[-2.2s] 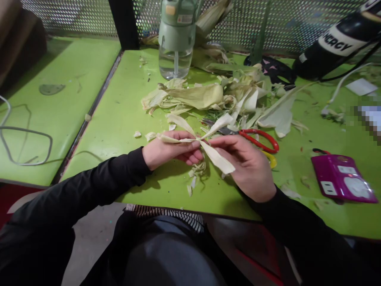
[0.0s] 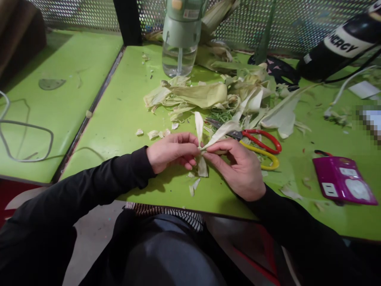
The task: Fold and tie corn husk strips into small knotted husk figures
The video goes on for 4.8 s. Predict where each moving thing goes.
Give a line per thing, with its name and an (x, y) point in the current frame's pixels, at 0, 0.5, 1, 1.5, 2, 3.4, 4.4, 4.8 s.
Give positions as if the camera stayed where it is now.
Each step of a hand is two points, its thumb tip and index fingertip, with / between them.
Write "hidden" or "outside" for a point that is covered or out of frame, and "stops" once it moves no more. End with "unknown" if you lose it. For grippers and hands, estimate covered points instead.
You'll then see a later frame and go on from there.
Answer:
knotted corn husk figure: (201, 149) (202, 148) (202, 151) (206, 151) (202, 149) (210, 152) (208, 160) (209, 158)
left hand: (201, 151)/(198, 146) (201, 150)/(197, 145) (198, 157)/(201, 151) (208, 160)/(203, 151) (199, 149)/(197, 146) (215, 163)/(205, 157) (210, 155)/(205, 159) (206, 156)/(204, 158)
right hand: (204, 153)/(204, 151) (206, 158)/(200, 156) (204, 152)/(205, 153) (206, 152)/(210, 151) (210, 159)/(215, 147) (209, 154)/(219, 142) (215, 158)/(197, 154) (211, 156)/(210, 158)

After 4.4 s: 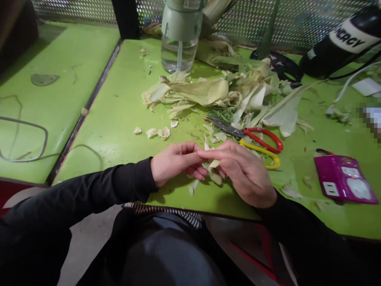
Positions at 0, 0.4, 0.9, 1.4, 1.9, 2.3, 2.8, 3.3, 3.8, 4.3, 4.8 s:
knotted corn husk figure: (208, 160) (209, 157) (207, 153) (209, 154) (210, 151) (208, 151) (212, 145) (220, 146) (222, 151) (215, 158) (222, 176)
left hand: (210, 154)/(205, 158) (206, 155)/(204, 157) (205, 166)/(205, 151) (210, 162)/(205, 151) (210, 156)/(206, 145) (216, 159)/(204, 148) (211, 147)/(208, 135) (222, 150)/(210, 141) (224, 164)/(212, 159) (223, 165)/(213, 156) (235, 182)/(212, 182)
right hand: (216, 158)/(197, 154) (212, 155)/(211, 157) (211, 154)/(210, 157) (212, 153)/(214, 153) (215, 151)/(214, 150) (212, 154)/(215, 153) (210, 153)/(214, 135) (233, 135)/(226, 143) (239, 137)/(234, 145) (217, 145)/(212, 143) (211, 149)/(210, 154)

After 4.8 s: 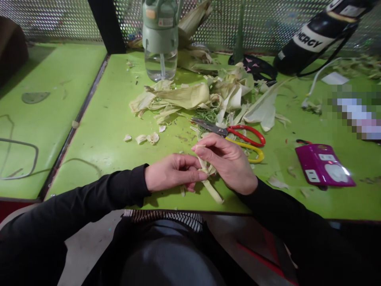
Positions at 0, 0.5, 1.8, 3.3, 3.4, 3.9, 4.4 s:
knotted corn husk figure: (206, 172) (194, 150) (196, 146) (195, 148) (193, 151) (193, 151) (194, 163)
left hand: (217, 176)/(199, 180) (192, 142)/(185, 156) (196, 147)/(186, 156) (198, 148)/(192, 161) (202, 155)/(194, 165) (193, 152)/(195, 164) (196, 168)/(193, 168)
right hand: (193, 148)/(195, 153) (206, 138)/(211, 141) (198, 153)/(196, 154) (195, 147)/(195, 147) (196, 145)/(193, 148) (198, 146)/(201, 157) (202, 169)/(217, 181)

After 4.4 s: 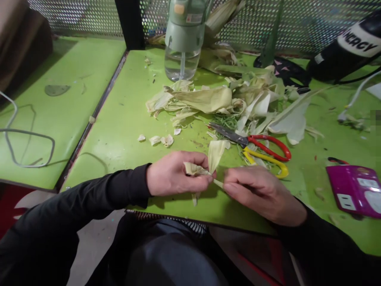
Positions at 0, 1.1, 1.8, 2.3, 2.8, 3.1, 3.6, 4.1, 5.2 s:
knotted corn husk figure: (211, 174) (213, 158) (212, 148) (213, 155) (208, 160) (213, 166) (218, 183) (210, 156) (202, 145)
left hand: (213, 181)/(209, 179) (225, 171)/(210, 156) (215, 156)/(209, 145) (222, 159)/(211, 151) (223, 176)/(211, 169) (221, 176)/(215, 184) (234, 192)/(224, 197) (209, 148)/(218, 162) (210, 153)/(210, 146)
right hand: (219, 181)/(235, 196) (215, 156)/(220, 162) (201, 164)/(206, 175) (202, 171)/(210, 185) (212, 165)/(210, 157) (210, 160)/(209, 160) (202, 158)/(206, 163) unknown

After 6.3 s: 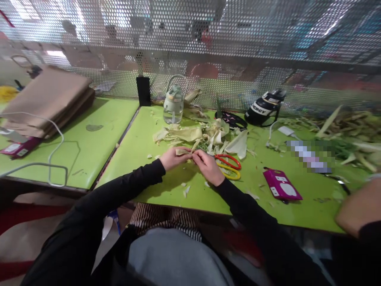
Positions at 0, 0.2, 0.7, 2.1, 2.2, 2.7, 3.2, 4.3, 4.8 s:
knotted corn husk figure: (191, 151) (189, 150) (195, 142) (195, 161) (196, 159) (191, 143) (196, 148) (197, 153) (196, 154)
left hand: (192, 155)/(192, 153) (191, 150)/(192, 150) (195, 145)/(196, 143) (195, 160)/(199, 163) (195, 156)/(198, 159) (192, 147)/(194, 142) (200, 150)/(195, 155) (193, 155)/(198, 156) (193, 156)/(200, 158)
right hand: (191, 154)/(193, 160) (190, 152)/(191, 158) (197, 142)/(197, 150) (200, 154)/(200, 159) (198, 152)/(199, 158) (200, 146)/(197, 141) (195, 149)/(197, 151) (197, 163)/(191, 159) (193, 169)/(186, 173)

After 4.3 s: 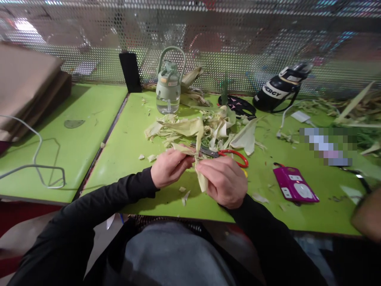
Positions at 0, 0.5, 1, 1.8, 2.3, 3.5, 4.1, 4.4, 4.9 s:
knotted corn husk figure: (197, 156) (195, 158) (197, 159) (200, 168) (199, 159) (195, 158) (193, 151) (196, 158) (199, 168)
left hand: (192, 160)/(198, 158) (192, 161)/(201, 162) (200, 161)/(205, 169) (202, 175)/(198, 180) (200, 163)/(200, 174) (194, 162)/(196, 158) (193, 152)/(196, 155) (197, 160)/(196, 164) (199, 170)/(196, 172)
right hand: (197, 170)/(188, 169) (192, 179)/(182, 184) (207, 147)/(198, 150) (202, 166)/(202, 166) (207, 154)/(206, 149) (192, 170)/(194, 177) (199, 157)/(199, 148) (204, 160)/(204, 168) (207, 164)/(215, 177)

